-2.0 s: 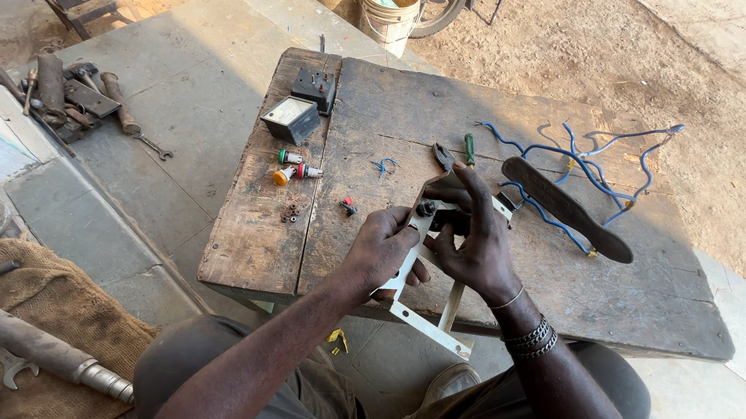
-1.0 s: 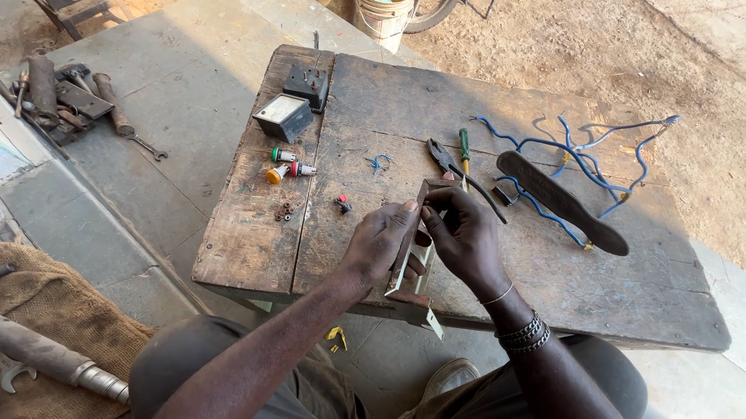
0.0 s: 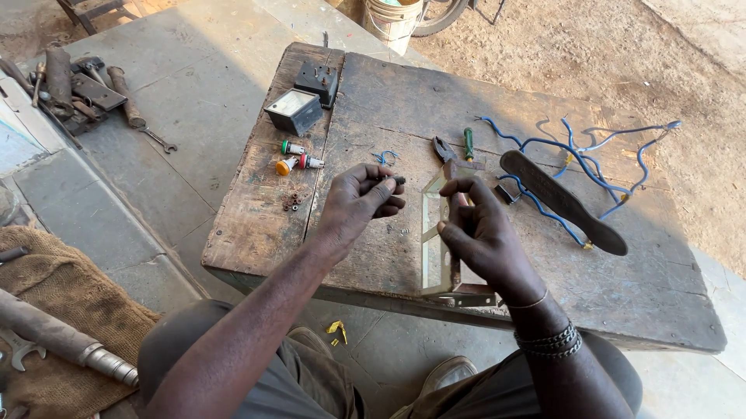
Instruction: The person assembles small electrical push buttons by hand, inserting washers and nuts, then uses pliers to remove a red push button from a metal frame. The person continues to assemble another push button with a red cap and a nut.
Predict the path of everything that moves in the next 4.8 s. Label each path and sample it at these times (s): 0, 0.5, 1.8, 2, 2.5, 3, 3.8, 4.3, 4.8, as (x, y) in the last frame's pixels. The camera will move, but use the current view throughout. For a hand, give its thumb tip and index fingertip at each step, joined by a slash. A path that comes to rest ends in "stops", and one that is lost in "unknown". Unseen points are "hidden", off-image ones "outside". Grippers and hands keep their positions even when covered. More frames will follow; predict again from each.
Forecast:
white metal frame: (452, 242) (516, 197) (520, 222) stops
black push button body: (394, 180) (322, 177) (386, 231) (386, 235) (390, 250) (389, 238) (391, 243) (394, 245) (375, 243)
left hand: (391, 182)/(395, 177) (316, 178)/(319, 169) (381, 247)/(381, 224) (381, 247)/(381, 228) (394, 254)/(393, 240) (387, 245)/(382, 231) (391, 250)/(388, 233) (392, 257)/(390, 237) (364, 251)/(365, 234)
right hand: (434, 223)/(439, 190) (488, 226)/(489, 184) (403, 245)/(398, 225) (398, 249)/(395, 231) (400, 233)/(395, 258) (409, 231)/(410, 190) (429, 230)/(401, 191) (438, 227)/(382, 202) (382, 251)/(384, 201)

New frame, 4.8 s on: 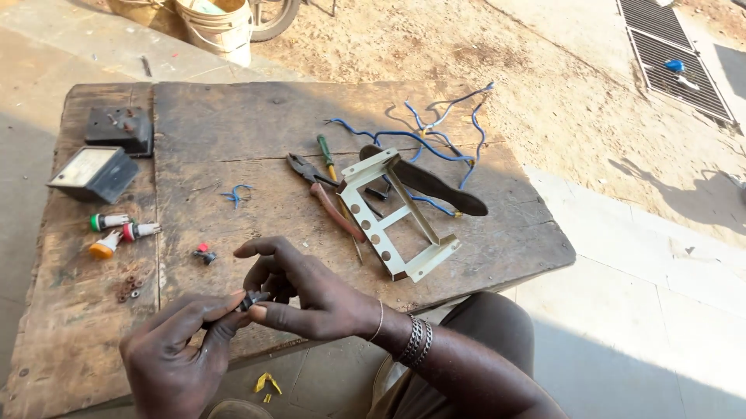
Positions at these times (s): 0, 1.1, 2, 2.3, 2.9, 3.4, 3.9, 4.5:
black push button body: (249, 301) (255, 306) (280, 298) stops
left hand: (244, 311)/(237, 294) (258, 312)/(239, 283) (275, 310)/(270, 304) (277, 311)/(267, 302) (281, 309)/(267, 302) stops
right hand: (256, 311)/(242, 253) (261, 292)/(250, 263) (275, 278)/(265, 267) (275, 279)/(270, 270) (276, 281)/(270, 270) (287, 271)/(270, 266) (279, 286)/(269, 262) (281, 276)/(264, 264)

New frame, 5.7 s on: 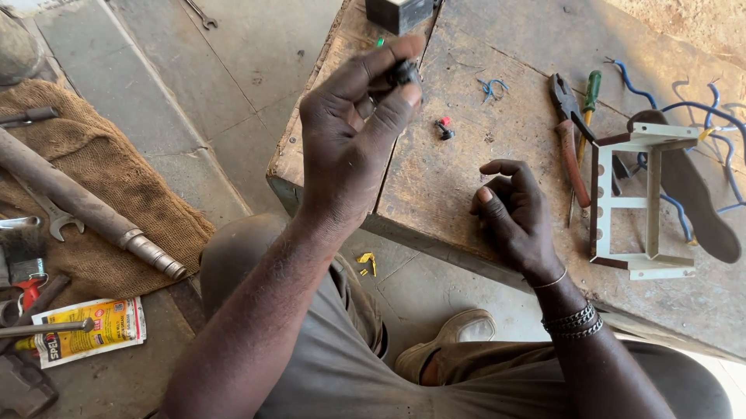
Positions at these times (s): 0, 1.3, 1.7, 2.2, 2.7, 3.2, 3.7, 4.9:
black push button body: (404, 74) (425, 113) (428, 124) (432, 138) (441, 152) (437, 148) (429, 150) (431, 156)
small black plunger pin: (438, 125) (438, 125) (439, 126) (459, 134) (460, 146) (452, 148) (453, 145) (462, 149)
left hand: (414, 95)/(415, 53) (428, 129)/(413, 91) (432, 138)/(418, 102) (436, 150)/(431, 127) (445, 162)/(444, 151) (436, 150)/(438, 148) (441, 155)/(439, 148) (435, 159)/(436, 142)
right hand: (481, 193)/(484, 173) (430, 139)/(451, 128) (442, 139)/(448, 126) (460, 143)/(460, 134) (457, 158)/(460, 144) (451, 160)/(452, 145) (451, 154)/(446, 134) (465, 159)/(472, 148)

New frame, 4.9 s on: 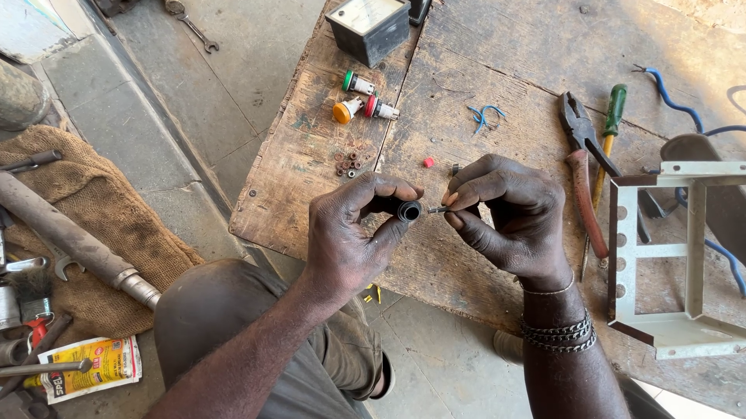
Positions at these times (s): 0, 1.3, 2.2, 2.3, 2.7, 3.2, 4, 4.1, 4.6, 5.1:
small black plunger pin: (438, 209) (420, 209) (413, 210) (413, 210) hidden hidden hidden hidden hidden hidden
left hand: (415, 213)/(412, 196) (403, 216)/(412, 188) (395, 211)/(408, 190) (395, 211)/(410, 191) (395, 210)/(411, 191) (391, 214)/(408, 196) (397, 217)/(412, 193) (396, 217)/(410, 194) (402, 216)/(405, 188) (414, 213)/(406, 182)
right hand: (445, 218)/(453, 206) (431, 215)/(433, 208) (420, 221)/(420, 209) (420, 219)/(419, 208) (421, 223)/(421, 212) (416, 227)/(415, 217) (416, 223)/(422, 210) (417, 225)/(423, 213) (421, 216)/(431, 210) (432, 206)/(428, 190)

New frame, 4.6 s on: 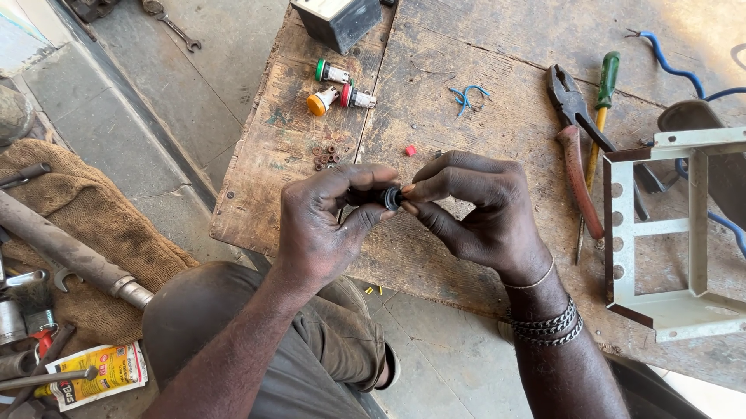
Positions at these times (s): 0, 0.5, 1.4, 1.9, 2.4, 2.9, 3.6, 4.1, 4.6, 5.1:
black push button body: (390, 198) (391, 187) (385, 178) (392, 182) (391, 180) (373, 161) (382, 168) (416, 196) (422, 202) (421, 204)
small metal spring: (498, 171) (498, 171) (498, 171) (498, 171) (498, 171) (498, 171) (498, 170) (460, 190) (448, 204) (436, 205)
left hand: (389, 206)/(389, 176) (400, 202)/(389, 171) (387, 194)/(373, 167) (392, 193)/(382, 172) (394, 193)/(383, 171) (381, 177)/(374, 143) (387, 181)/(378, 147) (422, 209)/(410, 170) (425, 215)/(421, 183) (424, 219)/(421, 189)
right hand: (407, 205)/(416, 197) (418, 194)/(412, 177) (423, 215)/(406, 174) (418, 209)/(417, 180) (409, 208)/(401, 176) (533, 119)/(532, 112) (500, 173)/(495, 161) (460, 190)/(454, 178) (452, 209)/(460, 161) (443, 211)/(451, 173)

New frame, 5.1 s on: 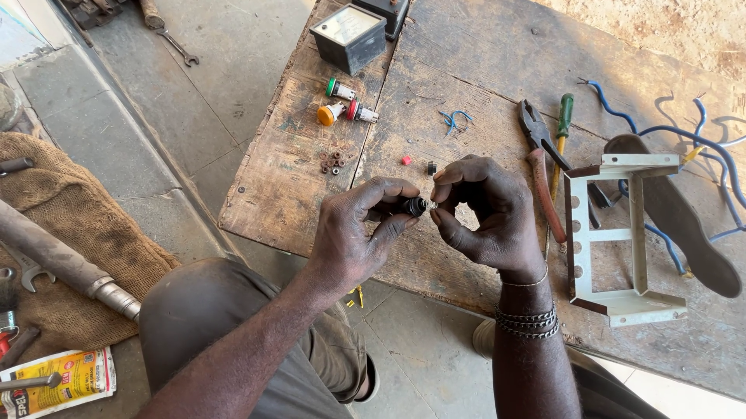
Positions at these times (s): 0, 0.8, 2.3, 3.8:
black push button body: (414, 206) (413, 200) (403, 188) (400, 185)
small red button cap: (406, 159) (406, 159) (406, 159) (417, 177)
left hand: (415, 220)/(415, 193) (411, 216)/(410, 187) (405, 203)/(400, 178) (401, 199)/(396, 175)
right hand: (433, 213)/(441, 179) (422, 212)/(429, 199) (445, 184)/(442, 163) (421, 182)/(419, 173)

